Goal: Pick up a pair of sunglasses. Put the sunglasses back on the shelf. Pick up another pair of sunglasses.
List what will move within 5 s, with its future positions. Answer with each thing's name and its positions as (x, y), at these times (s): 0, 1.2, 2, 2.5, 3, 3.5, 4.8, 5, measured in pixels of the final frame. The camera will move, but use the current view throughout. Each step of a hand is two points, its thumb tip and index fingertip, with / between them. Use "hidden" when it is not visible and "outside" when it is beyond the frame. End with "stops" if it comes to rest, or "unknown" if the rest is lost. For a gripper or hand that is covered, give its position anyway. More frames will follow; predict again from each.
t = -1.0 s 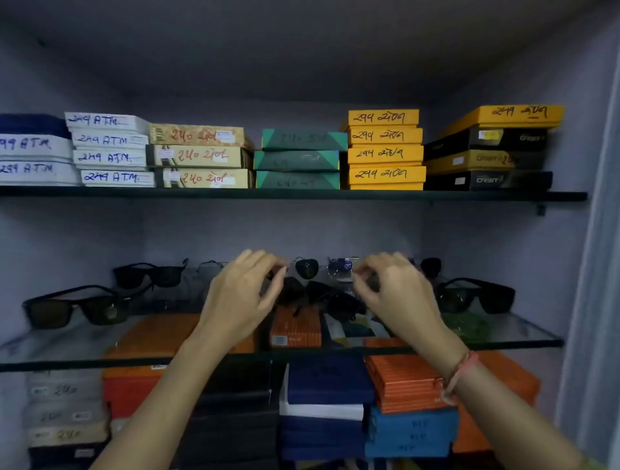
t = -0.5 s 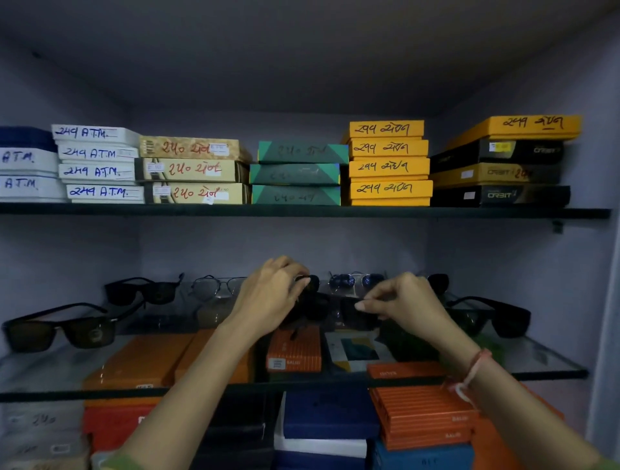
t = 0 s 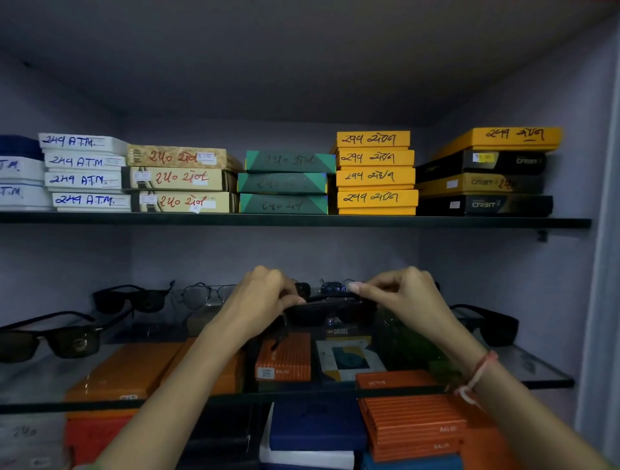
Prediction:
black sunglasses: (329, 310) (366, 326) (389, 330) stops
dark sunglasses with brown-grey lenses: (274, 329) hidden (269, 316) (267, 320) (256, 321) (263, 319) (283, 334) (283, 334)
brown-tinted sunglasses: hidden (216, 332) (216, 332) (216, 332) (216, 332) (216, 332) (196, 325) (201, 318)
left hand: (305, 297)/(298, 294) (333, 308)/(326, 310) (265, 301)/(259, 318) (231, 326)/(227, 321) (239, 310)/(236, 314) (237, 300)/(232, 302) (207, 326)/(190, 315) (183, 314)/(185, 308)
right hand: (351, 290)/(356, 293) (405, 306)/(413, 306) (272, 302)/(290, 322) (271, 318)/(280, 319) (268, 316)/(272, 308) (280, 303)/(290, 299) (289, 286)/(293, 292) (255, 290)/(257, 292)

